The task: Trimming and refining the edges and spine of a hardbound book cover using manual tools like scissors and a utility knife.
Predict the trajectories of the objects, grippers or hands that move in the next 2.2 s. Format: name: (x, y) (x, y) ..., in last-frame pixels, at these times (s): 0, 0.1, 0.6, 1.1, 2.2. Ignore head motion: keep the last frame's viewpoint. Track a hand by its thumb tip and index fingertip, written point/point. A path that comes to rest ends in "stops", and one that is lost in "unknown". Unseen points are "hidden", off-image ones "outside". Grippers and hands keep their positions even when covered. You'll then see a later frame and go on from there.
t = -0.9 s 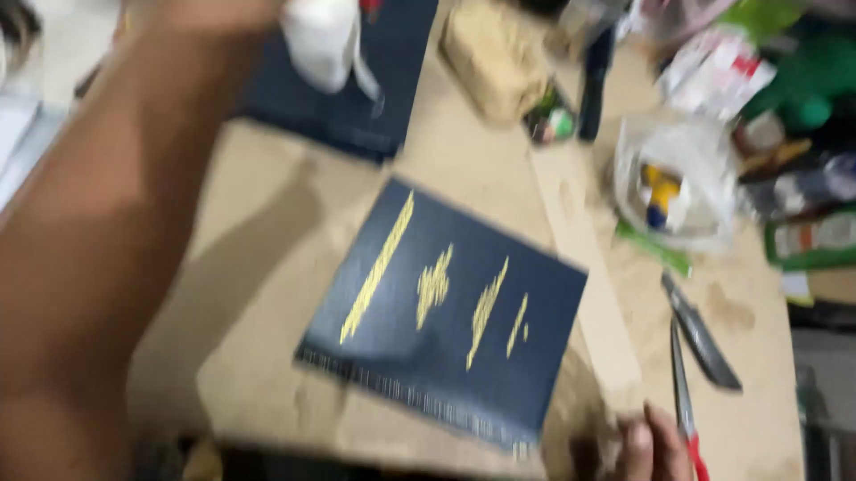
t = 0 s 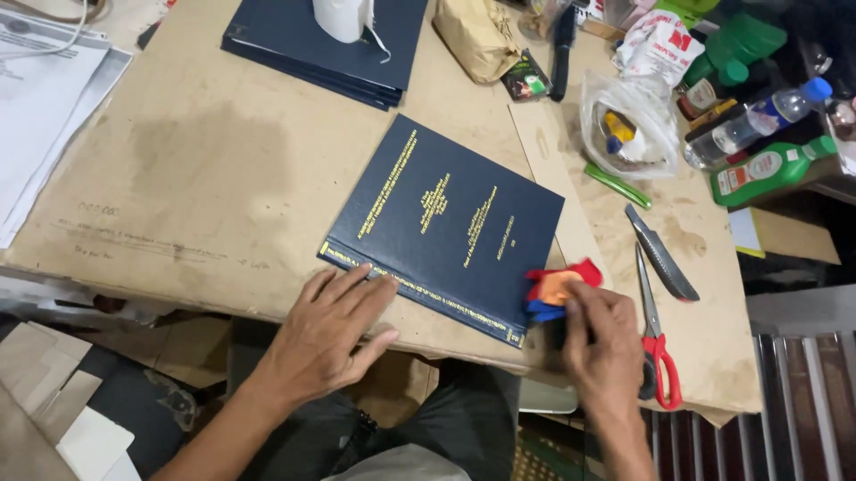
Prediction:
red, blue and orange cloth rag: (559, 289) (500, 285) (459, 298) (528, 330) (530, 334)
right hand: (568, 312)/(561, 289) (519, 315)/(509, 288) (475, 328)/(449, 301) (543, 362)/(518, 331) (542, 367)/(518, 335)

